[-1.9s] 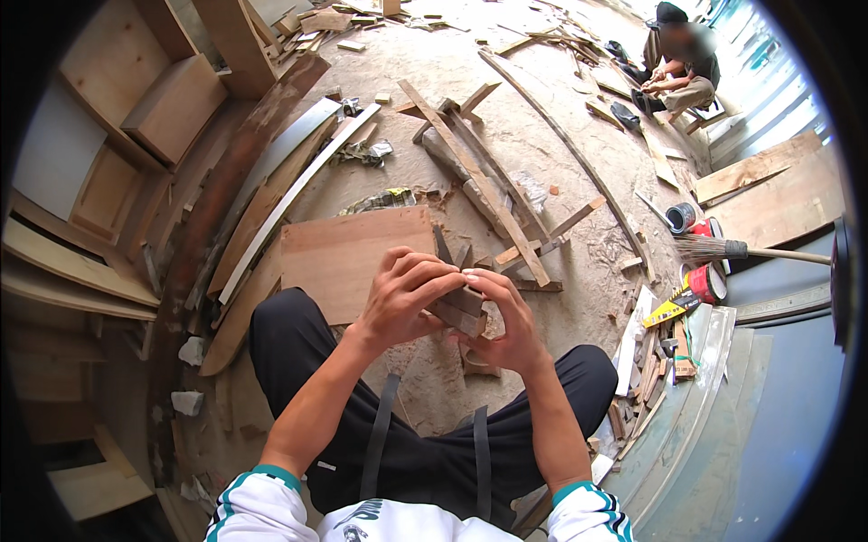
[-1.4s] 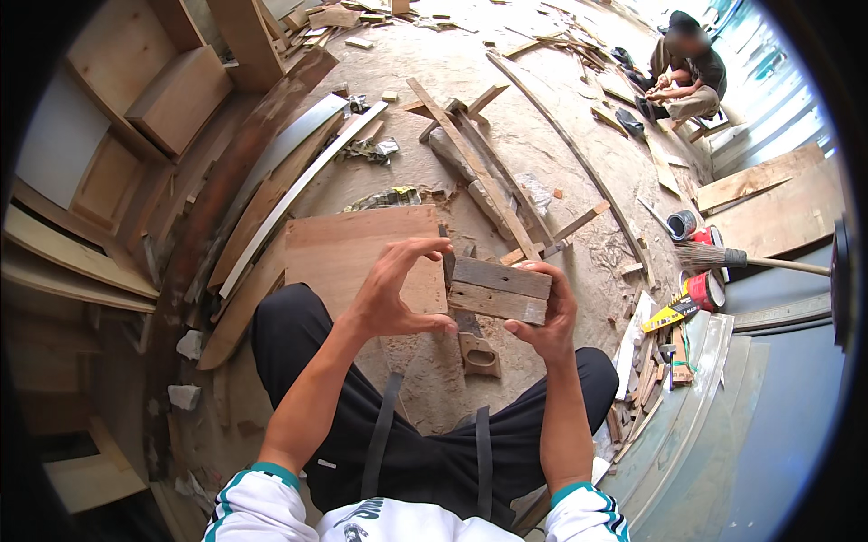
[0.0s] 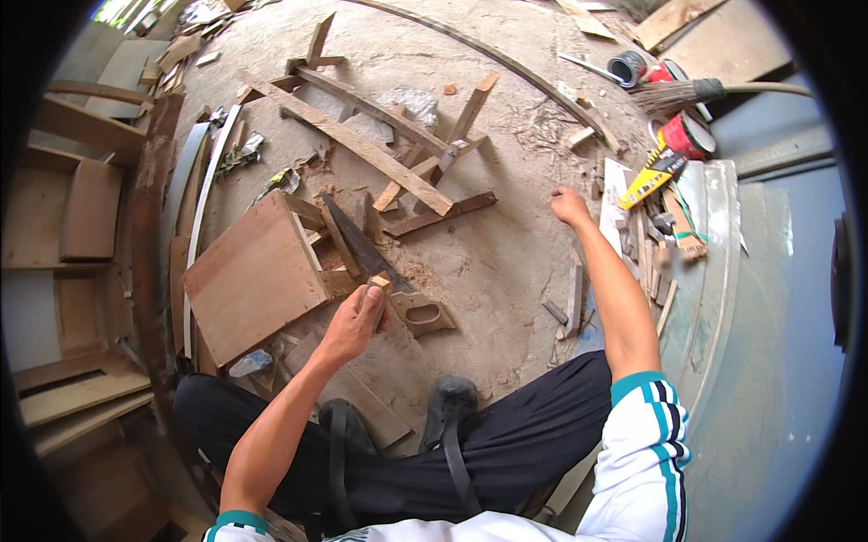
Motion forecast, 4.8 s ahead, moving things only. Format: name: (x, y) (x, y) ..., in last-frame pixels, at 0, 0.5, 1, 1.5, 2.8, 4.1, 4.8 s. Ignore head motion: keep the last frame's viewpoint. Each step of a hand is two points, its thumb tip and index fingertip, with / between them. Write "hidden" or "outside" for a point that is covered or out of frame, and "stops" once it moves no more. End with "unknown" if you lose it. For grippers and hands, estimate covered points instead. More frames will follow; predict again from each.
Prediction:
grey-brown wooden block with pale end: (370, 298) (368, 332) (323, 336) (281, 298) (277, 313) (246, 305) (262, 305)
reddish-brown wooden block: (382, 306) (380, 324) (347, 333) (306, 298) (301, 309) (270, 297) (272, 301)
left hand: (377, 284)/(384, 310) (353, 307)/(384, 328) (284, 295)/(366, 326) (246, 251)/(325, 289) (245, 275)/(315, 290) (201, 282)/(269, 260) (219, 279)/(295, 273)
right hand: (551, 201)/(552, 194) (553, 164)/(562, 167) (557, 188)/(566, 184) (502, 242)/(508, 246) (578, 157)/(580, 162) (252, 314)/(221, 295) (236, 330)/(246, 291)

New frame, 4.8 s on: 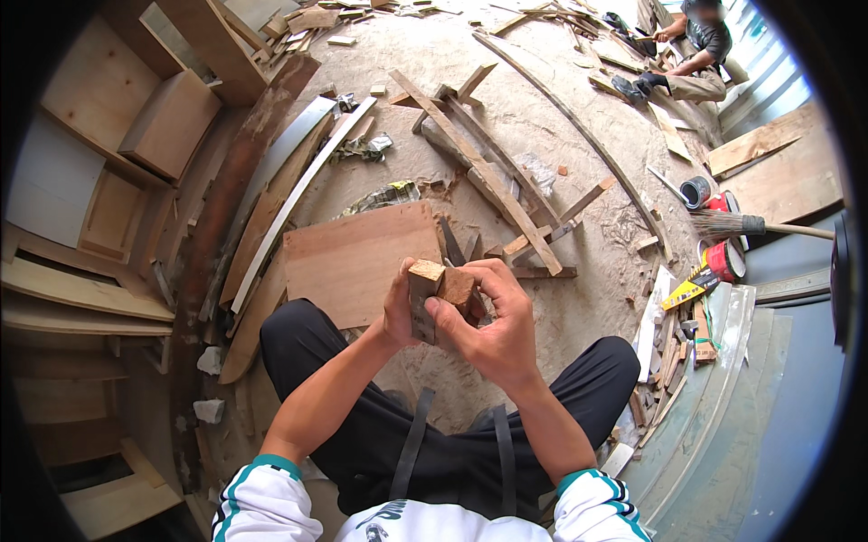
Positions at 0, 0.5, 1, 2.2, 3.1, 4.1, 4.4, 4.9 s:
grey-brown wooden block with pale end: (423, 295) (419, 300) (413, 294) (430, 300) (414, 286) (437, 303) (404, 261) (411, 280)
reddish-brown wooden block: (457, 295) (454, 301) (442, 297) (455, 293) (442, 292) (469, 275) (430, 264) (432, 286)
small metal nail: hidden hidden (488, 261) (455, 277) (478, 279) (460, 279) (446, 293) hidden
left hand: (386, 257)/(464, 279) (376, 267)/(455, 281) (375, 252)/(464, 295) (395, 268)/(464, 274) (380, 244)/(463, 283) (410, 253)/(466, 274) (371, 214)/(445, 240) (399, 246)/(448, 265)
right hand: (434, 308)/(450, 279) (429, 314)/(445, 287) (500, 270)/(496, 253) (467, 297)/(469, 283) (495, 296)/(497, 284) (464, 297)/(467, 289) (465, 302)/(464, 293) (527, 342)/(532, 341)

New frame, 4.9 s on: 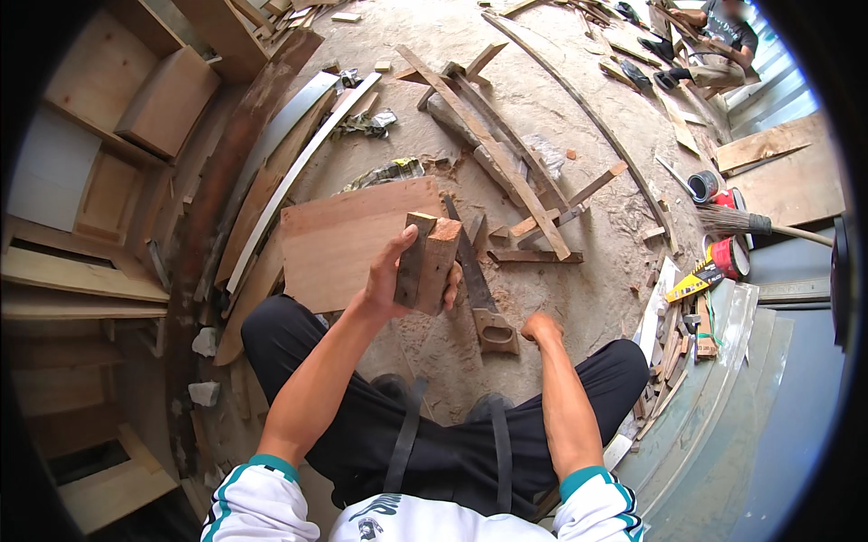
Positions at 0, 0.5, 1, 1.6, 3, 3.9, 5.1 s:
grey-brown wooden block with pale end: (414, 259) (435, 274) (413, 273) (425, 279) (449, 262) (452, 267) (457, 235)
reddish-brown wooden block: (437, 266) (463, 278) (502, 276) (486, 290) (469, 267) (475, 282) (477, 274)
left hand: (402, 222)/(454, 244) (427, 235)/(453, 259) (397, 222)/(428, 270) (415, 236)/(454, 272) (454, 252)/(459, 237) (470, 264)/(480, 259) (490, 273)/(479, 243)
right hand: (529, 327)/(534, 326) (462, 276)/(472, 257) (507, 258)/(508, 247) (490, 278)/(491, 257) (467, 290)/(478, 254) (459, 298)/(470, 269) (469, 291)/(492, 261)

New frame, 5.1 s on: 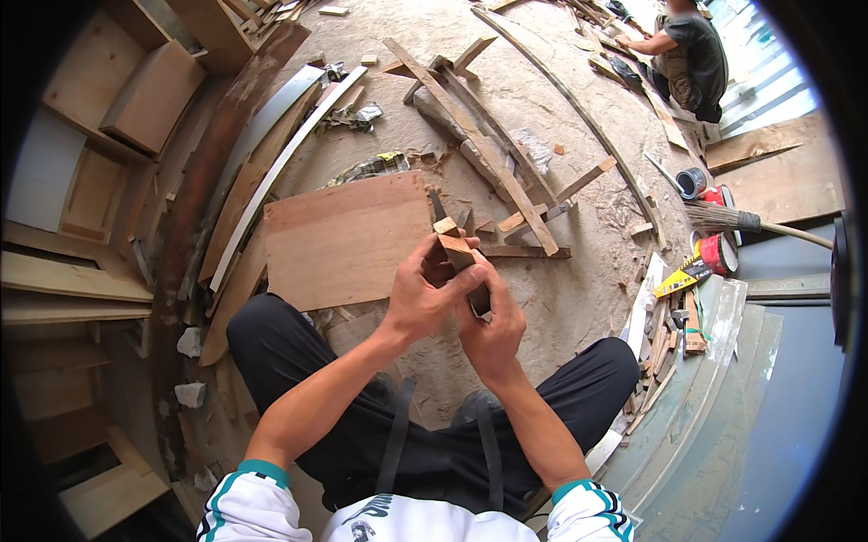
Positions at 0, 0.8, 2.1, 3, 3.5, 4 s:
grey-brown wooden block with pale end: (446, 230) (424, 222) (431, 219) (430, 219) (432, 218) (421, 215)
reddish-brown wooden block: (467, 271) (444, 251) (444, 265) (445, 262) (444, 259) (438, 261)
left hand: (480, 270)/(469, 238) (450, 222)/(421, 212) (454, 264)/(405, 196) (457, 261)/(411, 202) (450, 249)/(415, 204) (441, 244)/(435, 221)
right hand: (459, 288)/(482, 257) (448, 295)/(459, 259) (447, 310)/(466, 286) (445, 309)/(465, 278) (444, 301)/(465, 271) (444, 294)/(459, 264)

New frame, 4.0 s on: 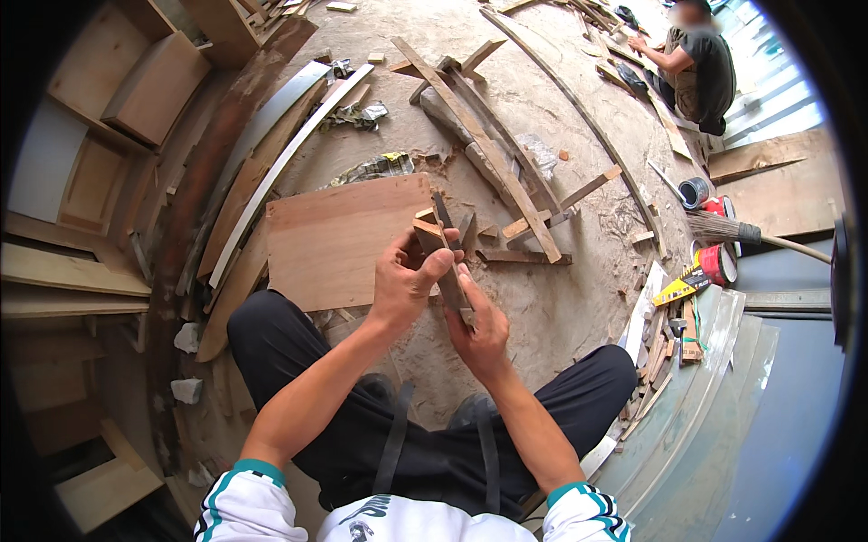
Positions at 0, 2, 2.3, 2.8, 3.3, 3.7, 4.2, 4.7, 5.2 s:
grey-brown wooden block with pale end: (429, 220) (496, 251) (502, 245) (508, 243) (495, 230) (469, 233) (466, 223) (441, 200) (432, 203)
reddish-brown wooden block: (443, 267) (479, 280) (482, 274) (487, 267) (474, 256) (456, 249) (459, 246) (457, 244) (452, 251)
small metal nail: hidden hidden hidden (510, 248) (502, 244) (493, 248) (484, 253) hidden hidden
left hand: (448, 251)/(442, 226) (492, 269)/(499, 252) (493, 274)/(504, 247) (503, 281)/(505, 238) (489, 266)/(493, 227) (466, 222)/(477, 226) (457, 205)/(456, 213) (457, 224)/(455, 220) (448, 220)/(448, 226)
right hand: (448, 299)/(465, 271) (505, 362)/(510, 369) (509, 321)/(507, 329) (521, 258)/(522, 252) (511, 261)/(515, 251) (513, 263)/(511, 256) (452, 275)/(473, 253) (454, 277)/(475, 259) (446, 277)/(467, 258)

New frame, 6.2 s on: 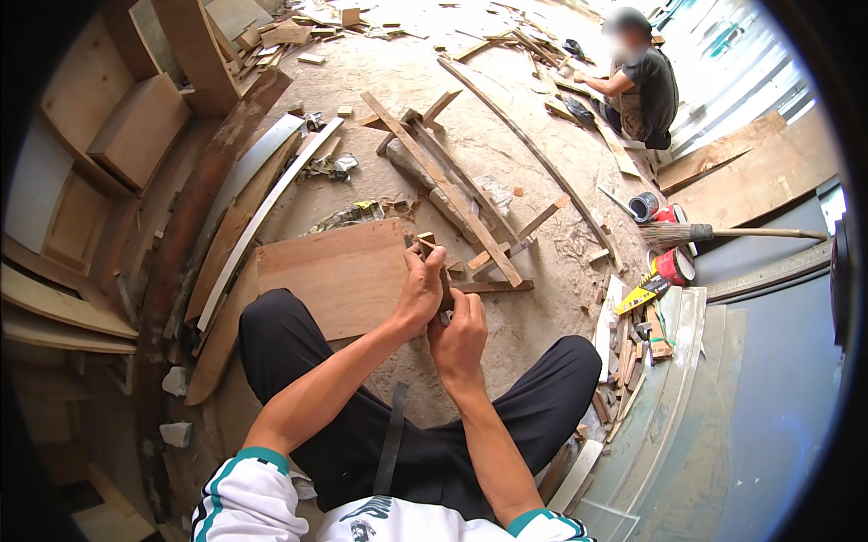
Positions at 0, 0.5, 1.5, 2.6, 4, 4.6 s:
grey-brown wooden block with pale end: (429, 241) (440, 244) (470, 252) (432, 245) hidden hidden
reddish-brown wooden block: (439, 278) (432, 271) (454, 275) (426, 264) (431, 264) (441, 262)
small metal nail: hidden (450, 284) (481, 274) hidden hidden hidden
left hand: (437, 248)/(435, 259) (419, 226)/(434, 248) (465, 284)/(468, 245) (418, 229)/(432, 240) (424, 228)/(439, 254) (437, 234)/(448, 249)
right hand: (436, 307)/(450, 289) (457, 311)/(456, 285) (490, 284)/(492, 272) (432, 304)/(444, 286) (442, 300)/(442, 287) (444, 296)/(459, 271)

